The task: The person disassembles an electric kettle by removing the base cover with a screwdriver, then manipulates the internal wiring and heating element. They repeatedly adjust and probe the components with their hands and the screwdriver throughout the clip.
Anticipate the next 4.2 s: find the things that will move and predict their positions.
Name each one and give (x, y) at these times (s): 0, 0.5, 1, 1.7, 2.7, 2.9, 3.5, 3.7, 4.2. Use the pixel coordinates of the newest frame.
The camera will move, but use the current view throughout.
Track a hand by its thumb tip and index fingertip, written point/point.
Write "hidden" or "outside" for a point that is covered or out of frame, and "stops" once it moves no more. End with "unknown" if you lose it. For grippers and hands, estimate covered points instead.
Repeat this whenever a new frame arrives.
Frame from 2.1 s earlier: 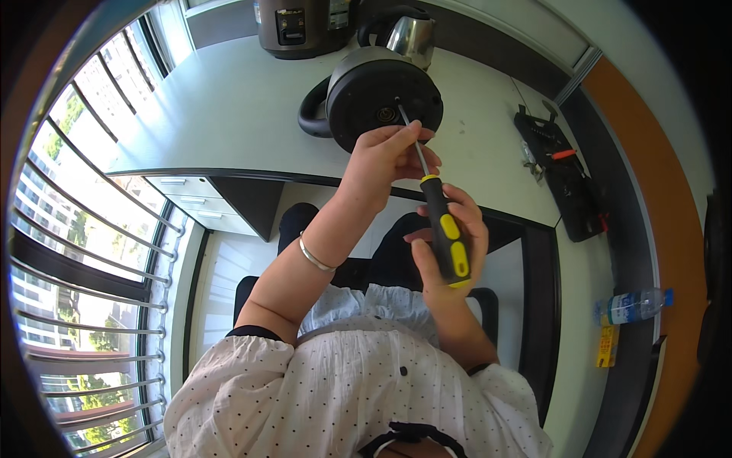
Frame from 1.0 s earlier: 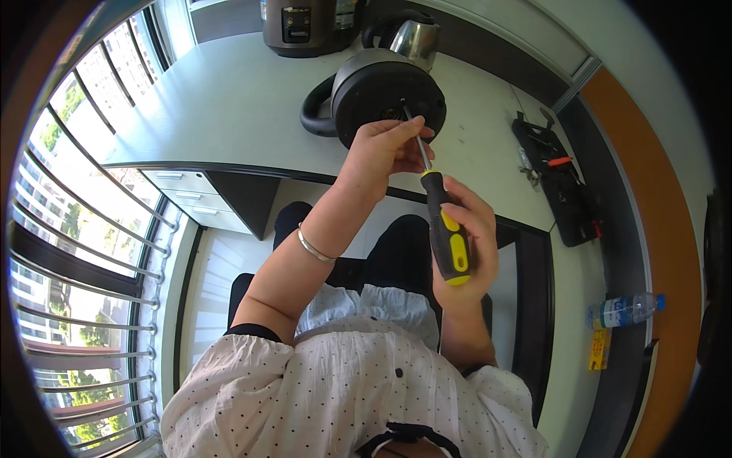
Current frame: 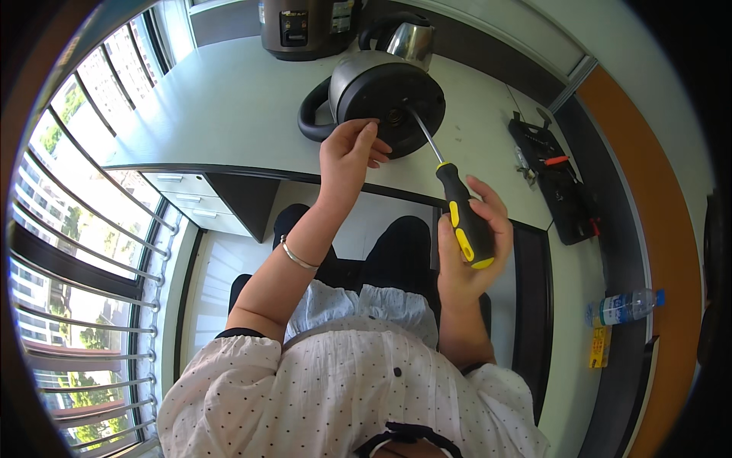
black and yellow screwdriver: (455, 189) (437, 195) (417, 198) (418, 195) (432, 192) (427, 190) (472, 184) (465, 188) (441, 195)
left hand: (373, 125)/(379, 125) (380, 126)/(382, 135) (412, 126)/(411, 146) (410, 120)/(412, 141) (409, 120)/(425, 134) (409, 119)/(426, 133) (377, 119)/(383, 133) (370, 120)/(376, 131) (423, 123)/(423, 146)
right hand: (440, 221)/(473, 200) (437, 249)/(431, 227) (415, 253)/(411, 221) (400, 233)/(418, 205) (408, 233)/(450, 200) (405, 228)/(441, 197) (478, 217)/(498, 194) (462, 214)/(492, 194) (441, 239)/(440, 217)

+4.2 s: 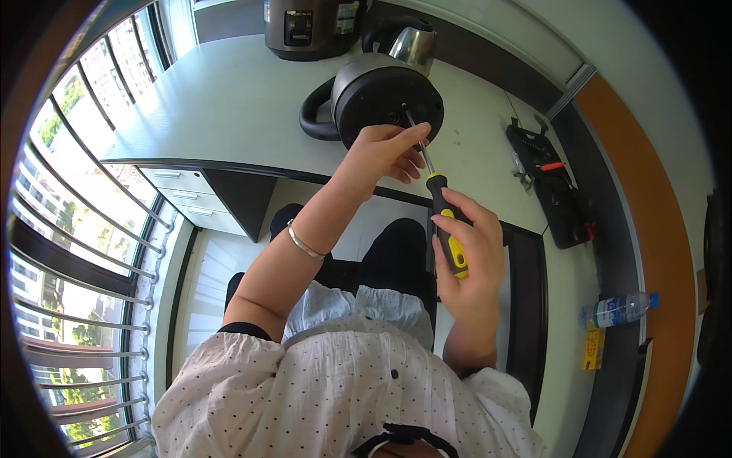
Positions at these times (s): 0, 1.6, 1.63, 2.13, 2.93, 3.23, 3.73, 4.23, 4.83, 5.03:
left hand: (424, 125)/(423, 148) (421, 128)/(431, 139) (422, 128)/(432, 140) (420, 127)/(430, 138) stops
right hand: (440, 239)/(441, 217) (429, 243)/(467, 217) (430, 243)/(466, 218) (432, 238)/(462, 214) (437, 235)/(456, 216) (427, 241)/(461, 208) (439, 236)/(462, 208) (433, 242)/(468, 212) (433, 242)/(456, 222) (429, 241)/(454, 220)

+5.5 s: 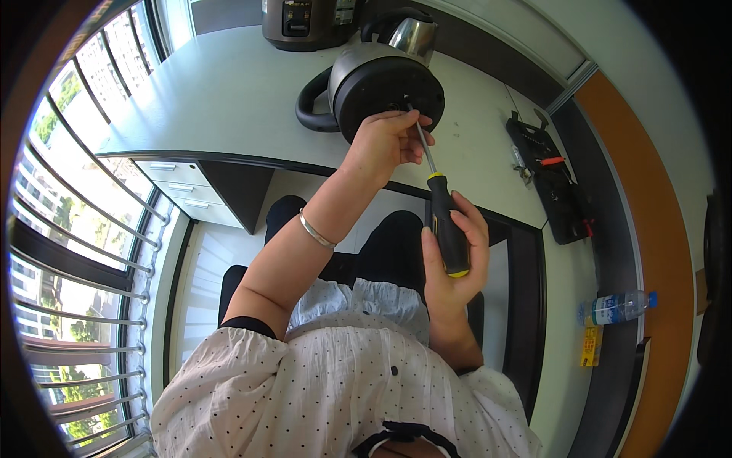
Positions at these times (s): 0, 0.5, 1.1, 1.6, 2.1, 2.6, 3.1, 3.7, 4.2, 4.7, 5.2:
black and yellow screwdriver: (439, 192) (443, 191) (451, 189) (448, 190) (452, 189) (456, 197) (464, 197) (475, 216) (485, 162) (486, 155) (487, 155)
steel electric kettle body: (369, 71) (369, 71) (369, 71) (369, 71) (369, 71) (369, 71) (369, 69) (382, 70) stops
round black kettle base cover: (390, 104) (390, 104) (390, 104) (390, 104) (390, 104) (394, 106) (393, 105) (398, 104) (406, 107) (402, 104) (397, 106)
small metal screw: (406, 97) (406, 97) (406, 97) (406, 97) (406, 97) (406, 97) (413, 102) (425, 123) (433, 140) (428, 147) (419, 156)
left hand: (414, 110)/(428, 124) (414, 109)/(428, 123) (419, 108)/(427, 121) (415, 105)/(426, 120) (413, 105)/(429, 117) (415, 111)/(435, 123) (403, 98)/(424, 112) (402, 108)/(410, 114) (419, 138)/(422, 136) (416, 152)/(417, 149) (409, 168)/(413, 159)
right hand: (424, 233)/(452, 212) (428, 231)/(457, 210) (446, 232)/(478, 197) (443, 230)/(460, 209) (437, 232)/(474, 206) (448, 235)/(472, 216) (459, 233)/(486, 213) (480, 251)/(502, 235) (485, 184)/(492, 166) (479, 167)/(487, 156) (418, 165)/(424, 166)

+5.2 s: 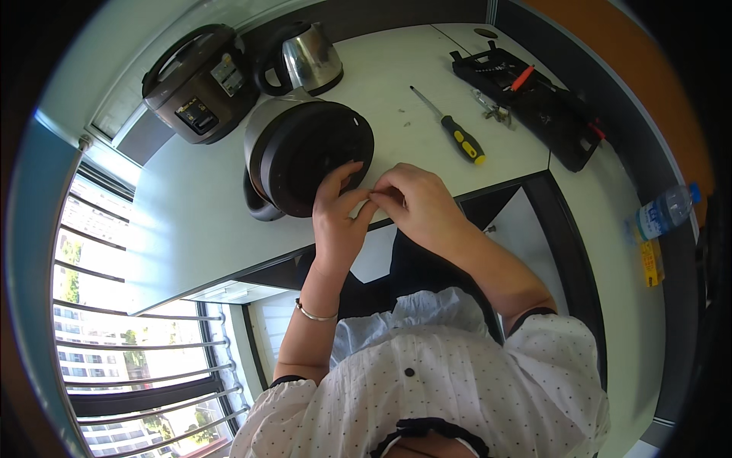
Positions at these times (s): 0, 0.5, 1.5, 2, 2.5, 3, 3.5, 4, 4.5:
steel electric kettle body: (280, 126) (281, 122) (286, 130) (285, 131) (280, 134) (274, 139) (296, 138) (297, 139) (291, 142)
round black kettle base cover: (318, 158) (323, 160) (327, 161) (327, 162) (328, 161) (350, 170) (349, 223) stops
small metal screw: (369, 194) (379, 195) (422, 134) (408, 123) (405, 122) (402, 121) stops
left hand: (374, 201)/(371, 191) (377, 201)/(372, 194) (383, 207)/(373, 202) (382, 209)/(372, 204) (383, 228)/(371, 216) (284, 220)/(259, 199) (276, 222)/(266, 201) (260, 208)/(251, 188) (267, 211)/(249, 190)
right hand: (376, 199)/(383, 195) (386, 197)/(394, 196) (429, 137)/(430, 133) (423, 136)/(418, 123) (353, 155)/(362, 111) (388, 162)/(390, 128) (392, 209)/(387, 181) (389, 212)/(384, 188) (395, 213)/(390, 189)

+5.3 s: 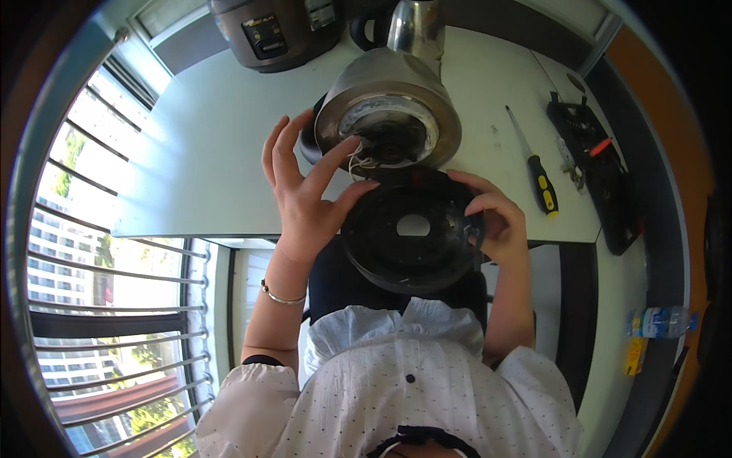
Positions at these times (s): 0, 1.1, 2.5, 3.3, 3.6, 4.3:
steel electric kettle body: (387, 108) (394, 109) (376, 117) (376, 118) (381, 113) (385, 102)
round black kettle base cover: (412, 229) (409, 232) (350, 269) (238, 141) (246, 135) (244, 136)
left hand: (367, 180)/(353, 143) (377, 165)/(372, 135) (311, 327)/(306, 297) (248, 175)/(240, 158) (265, 157)/(262, 136) (345, 145)/(326, 99)
right hand: (461, 236)/(468, 212) (454, 233)/(462, 214) (422, 262)/(426, 227) (459, 139)/(467, 120) (461, 119)/(464, 114) (461, 105)/(460, 101)

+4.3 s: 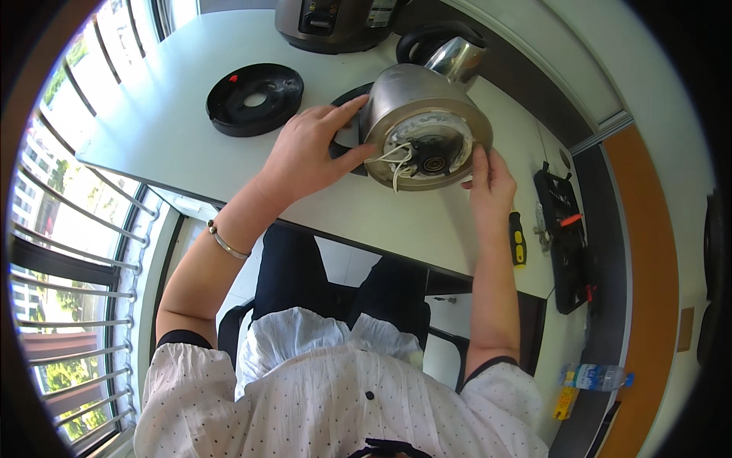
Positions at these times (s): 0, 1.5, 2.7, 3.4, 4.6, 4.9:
steel electric kettle body: (422, 124) (398, 120) (417, 123) (419, 124) stops
left hand: (363, 147)/(361, 97) (343, 129)/(352, 106) (354, 134)/(359, 93) (358, 132)/(363, 91) (377, 142)/(370, 90) (379, 151)/(375, 92)
right hand: (476, 150)/(473, 145) (433, 181)/(432, 152) (437, 180)/(444, 154) (452, 174)/(448, 153) (426, 180)/(449, 151) (405, 178)/(412, 145)

